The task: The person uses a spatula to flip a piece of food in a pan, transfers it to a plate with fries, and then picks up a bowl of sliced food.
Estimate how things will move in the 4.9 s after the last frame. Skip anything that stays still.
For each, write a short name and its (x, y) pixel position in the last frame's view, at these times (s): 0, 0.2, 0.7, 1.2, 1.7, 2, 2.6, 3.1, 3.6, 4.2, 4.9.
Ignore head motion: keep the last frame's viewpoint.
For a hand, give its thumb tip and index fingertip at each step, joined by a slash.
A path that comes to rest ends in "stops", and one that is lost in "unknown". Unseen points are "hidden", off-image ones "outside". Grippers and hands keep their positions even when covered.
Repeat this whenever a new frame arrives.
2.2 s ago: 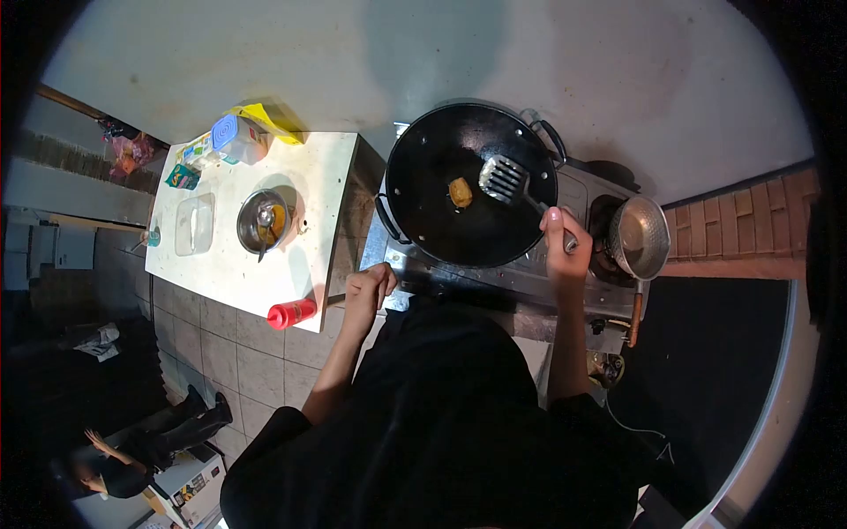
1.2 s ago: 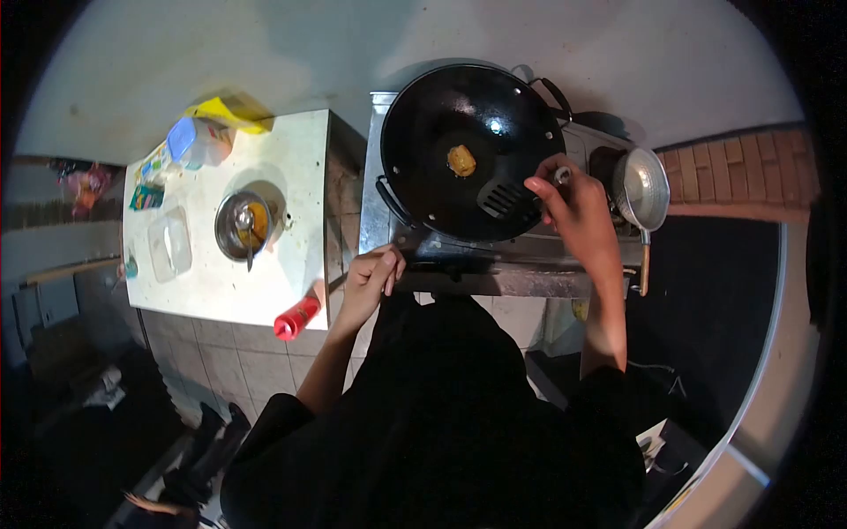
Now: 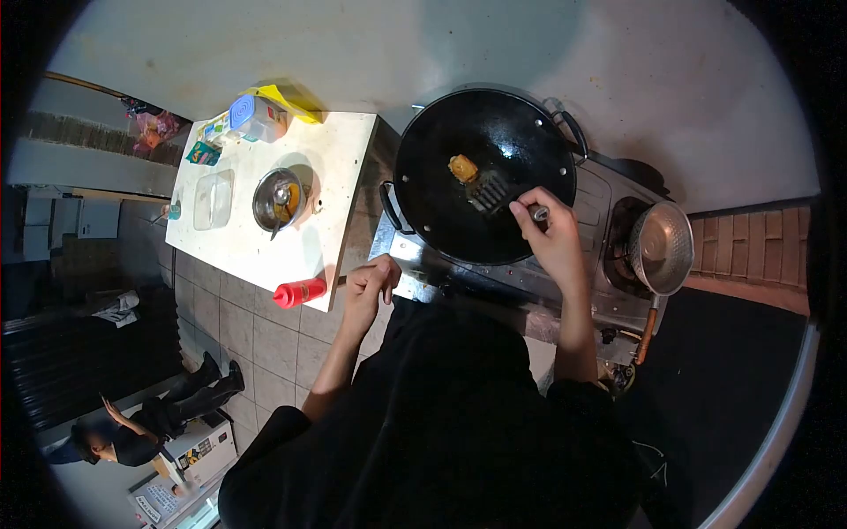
slotted metal spatula: (494, 196) (487, 197) (490, 187) (487, 189) (478, 187) (483, 184) (484, 188) (482, 186) (480, 187) (482, 193) (482, 200)
right hand: (516, 206)/(525, 209) (515, 213)/(522, 211) (499, 204)/(505, 203) (507, 175)/(519, 208) (505, 179)/(516, 210) (504, 184)/(515, 215) (500, 196)/(510, 222) (497, 195)/(506, 219) (495, 199)/(503, 221) (494, 199)/(505, 225) (500, 201)/(511, 229)

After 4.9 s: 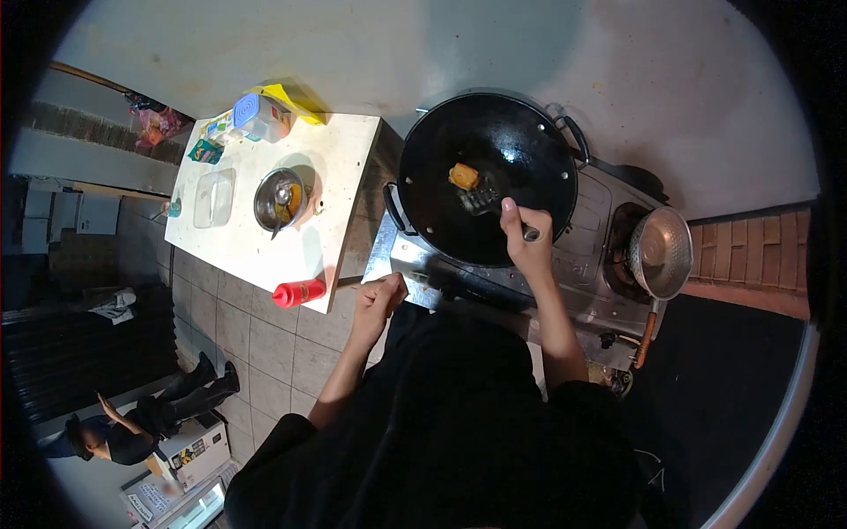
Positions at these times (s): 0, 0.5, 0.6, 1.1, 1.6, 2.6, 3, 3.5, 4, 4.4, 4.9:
left hand: (392, 275)/(388, 308) (392, 275)/(392, 308) (393, 275)/(393, 307) (394, 274)/(395, 307) (369, 294)/(319, 249) (402, 280)/(385, 241) stops

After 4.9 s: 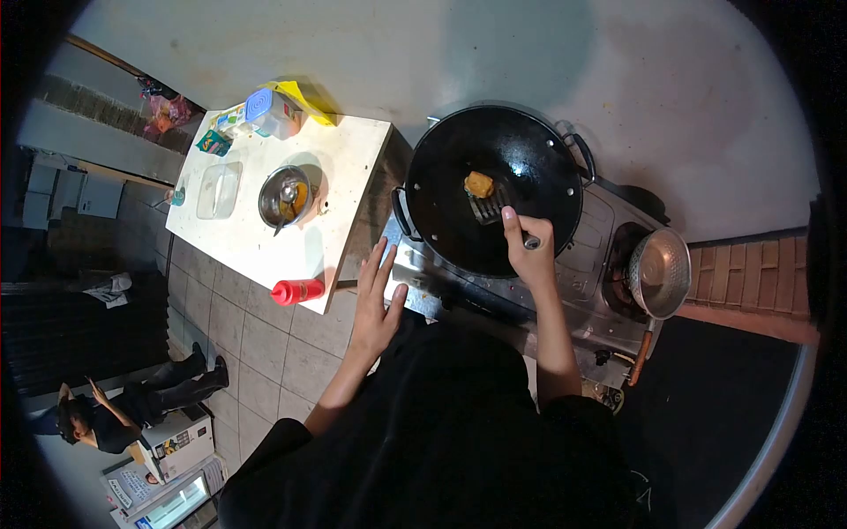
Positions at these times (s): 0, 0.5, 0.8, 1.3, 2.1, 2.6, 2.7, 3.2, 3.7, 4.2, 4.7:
slotted metal spatula: (494, 208) (508, 210) (528, 201) (506, 176) (484, 176) (524, 178) (521, 181) (505, 186) (498, 185) (508, 172) (502, 155)
golden fried food piece: (479, 185) (483, 190) (489, 192) (479, 195) (488, 199) stops
left hand: (407, 285)/(395, 247) (403, 284)/(391, 247) (399, 277)/(388, 240) (387, 266)/(376, 232) unknown
right hand: (507, 211)/(517, 238) (525, 196)/(538, 227) (539, 174)/(562, 207) (520, 131)/(549, 169) (501, 112)/(531, 146) (546, 126)/(574, 166) (544, 129)/(567, 170) (533, 140)/(556, 181) (530, 134)/(553, 171) (512, 120)/(528, 136) (490, 97)/(516, 124)

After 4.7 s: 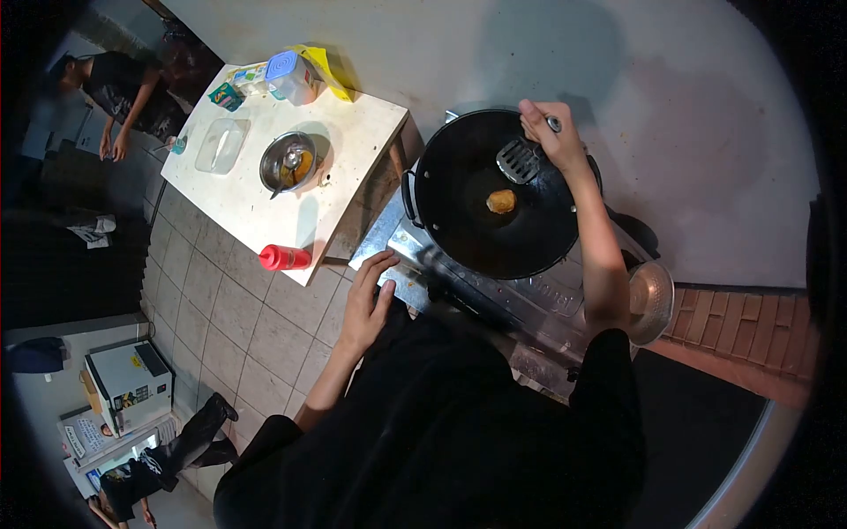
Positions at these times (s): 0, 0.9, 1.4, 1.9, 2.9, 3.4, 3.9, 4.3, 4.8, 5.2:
slotted metal spatula: (523, 159) (555, 180) (553, 200) (530, 201) (495, 193) (517, 217) (471, 215) (460, 195) (454, 189) (481, 198)
golden fried food piece: (500, 201) (500, 201) (500, 201) (500, 201) (466, 175) (482, 183) (482, 183) (470, 175) (474, 169) (485, 168)
left hand: (395, 281)/(399, 262) (399, 273)/(402, 254) (373, 244)/(379, 228) (336, 179)/(310, 203) (338, 178)/(317, 202) (374, 205)/(350, 229) (355, 191)/(330, 214) (333, 181)/(308, 199) (329, 171)/(306, 192) (354, 182)/(329, 203)
right hand: (523, 102)/(541, 133) (556, 108)/(573, 145) (572, 117)/(574, 154) (580, 130)/(567, 162) (560, 172)/(547, 193) (539, 206)/(544, 226) (484, 216)/(496, 226) (458, 207)/(469, 215) (479, 206)/(485, 219) (499, 220)/(505, 230)

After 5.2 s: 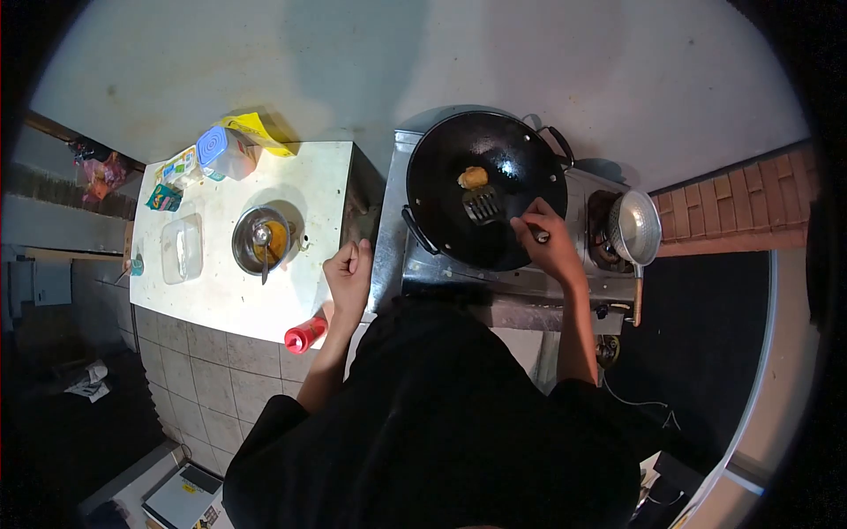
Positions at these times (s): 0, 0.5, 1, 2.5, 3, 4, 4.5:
slotted metal spatula: (490, 209) (511, 207) (524, 212) (524, 225) (492, 227) (507, 220) (504, 217)
left hand: (367, 241)/(352, 272) (394, 254)/(379, 286) (399, 269)/(385, 302) (378, 263)/(363, 294) unknown
right hand: (515, 223)/(520, 228) (528, 223)/(535, 228) (539, 228)/(544, 231) (556, 198)/(556, 195) (526, 181)/(525, 181) (531, 183)/(530, 180) (534, 185)/(531, 183)

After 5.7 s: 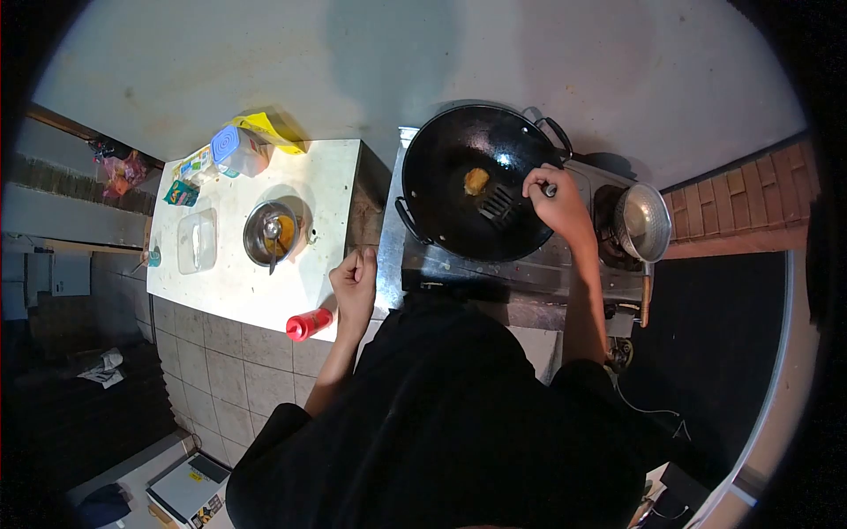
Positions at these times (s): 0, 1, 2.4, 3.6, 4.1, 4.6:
slotted metal spatula: (503, 202) (498, 204) (496, 206) (496, 200) (500, 180) (506, 187)
golden fried food piece: (475, 181) (471, 177) (469, 178) (459, 188) (459, 177) (464, 182)
right hand: (534, 187)/(531, 192) (532, 219)/(529, 220) (531, 209)/(525, 213) (531, 184)/(527, 185) (534, 179)/(530, 181) (547, 173)/(545, 178)

